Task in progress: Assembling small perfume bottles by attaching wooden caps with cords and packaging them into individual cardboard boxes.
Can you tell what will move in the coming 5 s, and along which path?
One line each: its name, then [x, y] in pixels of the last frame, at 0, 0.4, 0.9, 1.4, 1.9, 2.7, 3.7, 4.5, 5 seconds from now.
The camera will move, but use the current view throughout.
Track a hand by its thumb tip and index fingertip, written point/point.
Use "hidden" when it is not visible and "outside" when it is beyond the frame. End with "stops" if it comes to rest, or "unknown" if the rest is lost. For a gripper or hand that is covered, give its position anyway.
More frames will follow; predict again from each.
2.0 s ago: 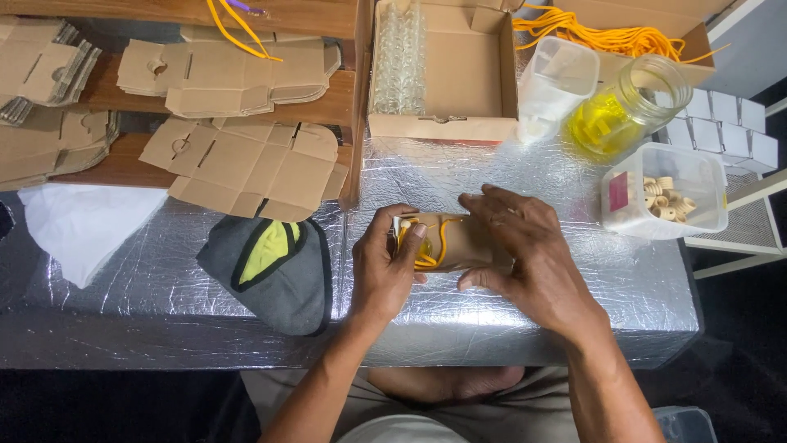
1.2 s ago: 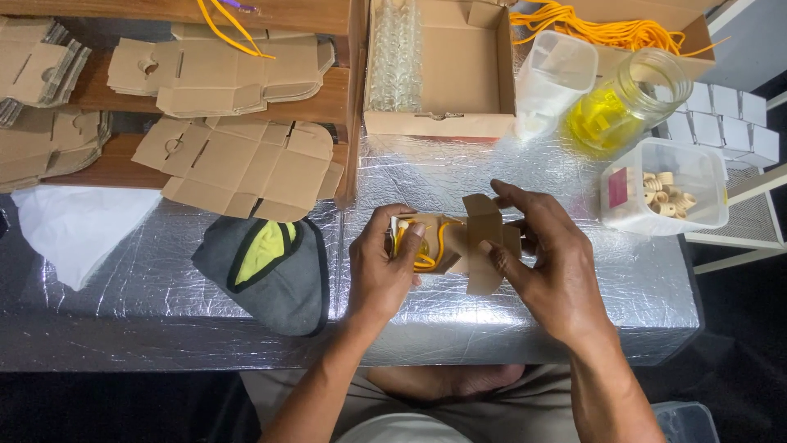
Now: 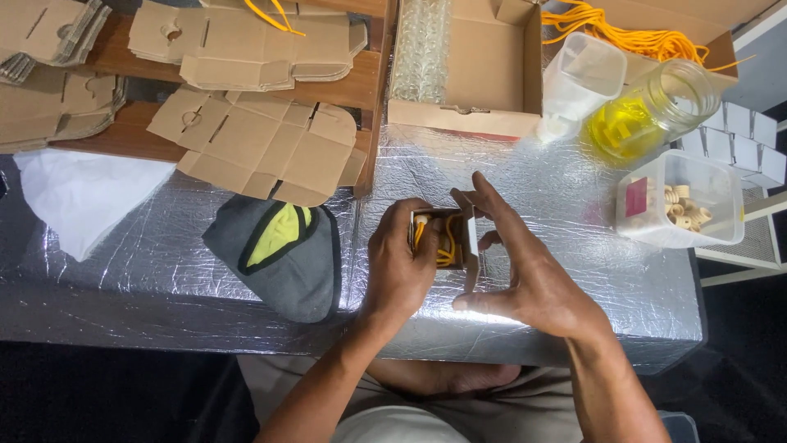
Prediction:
small white cardboard box: [443, 239] [451, 240] [453, 242] [457, 243] [445, 242] [426, 230] stops
left hand: [432, 224]/[427, 209] [437, 223]/[430, 212] [438, 225]/[433, 209] [442, 229]/[436, 209] [441, 230]/[436, 208] [406, 214]/[421, 180] [383, 205]/[419, 186] [392, 216]/[424, 190] [437, 223]/[421, 187]
right hand: [451, 305]/[478, 178] [460, 293]/[462, 203] [461, 298]/[476, 204] [457, 289]/[475, 204] [438, 282]/[452, 204] [414, 283]/[428, 181] [403, 271]/[407, 217] [407, 275]/[402, 223] [408, 266]/[426, 192]

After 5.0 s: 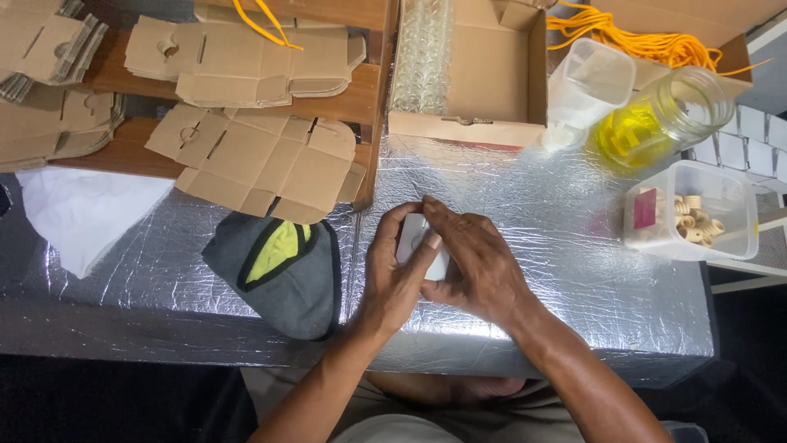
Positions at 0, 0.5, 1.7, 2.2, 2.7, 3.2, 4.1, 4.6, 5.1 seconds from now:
small white cardboard box: [422, 246] [447, 244] outside [751, 213] [737, 201] [736, 201] hidden hidden hidden
left hand: [438, 239]/[422, 200] [427, 226]/[424, 207] outside outside/[760, 275] outside/[755, 267] outside [349, 260]/[348, 246] [349, 272]/[347, 261] [349, 273]/[346, 258]
right hand: [408, 282]/[426, 207] [424, 283]/[433, 204] outside [762, 218]/[771, 216] [745, 204]/[744, 203] [784, 239]/[782, 236] [467, 108]/[460, 104] [421, 108]/[456, 99] [426, 105]/[448, 107]

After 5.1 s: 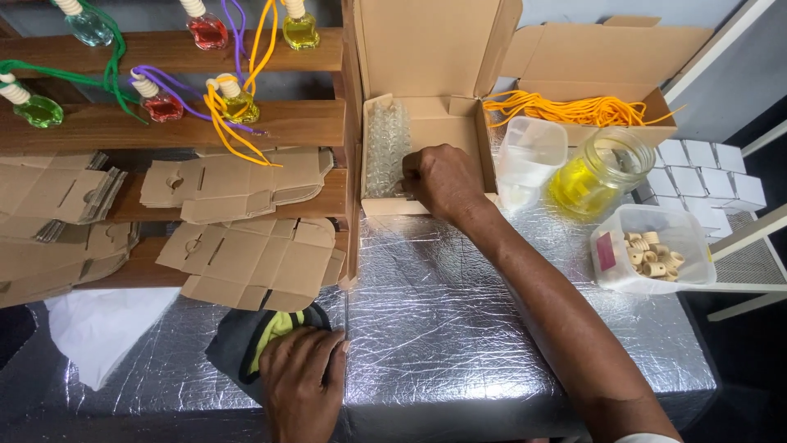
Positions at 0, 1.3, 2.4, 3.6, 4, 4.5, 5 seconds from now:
gray and lime cleaning cloth: [261, 341] [261, 341] [454, 274] [450, 277] [444, 276] stops
small empty glass bottle: [407, 182] [452, 231] hidden hidden hidden hidden hidden
left hand: [346, 348]/[342, 334] [459, 244]/[459, 235] [442, 234]/[448, 221] [467, 257]/[470, 236] [467, 249]/[472, 233] [469, 237]/[479, 227] [485, 314]/[481, 256]
right hand: [398, 186]/[417, 185] [402, 266]/[389, 270] [478, 232]/[472, 203] [484, 228]/[483, 242] [470, 238]/[477, 241] [473, 247]/[479, 237] [464, 258]/[471, 245]

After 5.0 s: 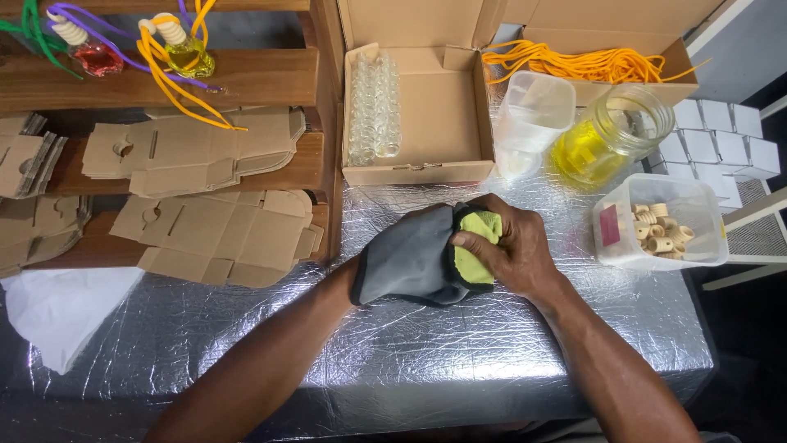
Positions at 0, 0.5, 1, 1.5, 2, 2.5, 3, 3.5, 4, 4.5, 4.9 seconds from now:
gray and lime cleaning cloth: [425, 255] [425, 249] [467, 196] [484, 202] [485, 218] [486, 198] [478, 200] [496, 201] [476, 211] [467, 221] [475, 219]
small empty glass bottle: hidden hidden hidden [446, 218] [444, 221] [442, 219] [431, 213] [433, 205] hidden hidden hidden
left hand: [475, 296]/[473, 233] [494, 283]/[479, 233] [483, 226]/[478, 237] [435, 202]/[461, 228] [436, 204]/[461, 230] [434, 200]/[461, 201] [460, 224]/[454, 201] [453, 219]/[445, 192] [457, 223]/[450, 197] [459, 229]/[459, 219] [444, 213]/[459, 227]
right hand: [453, 237]/[462, 222] [462, 225]/[467, 228] [518, 192]/[512, 194] [470, 194]/[475, 207] [479, 202]/[480, 183] [491, 197]/[498, 177] [486, 209]/[494, 179] [498, 210]/[504, 188] [472, 223]/[484, 190] [457, 238]/[468, 201] [461, 225]/[478, 191]

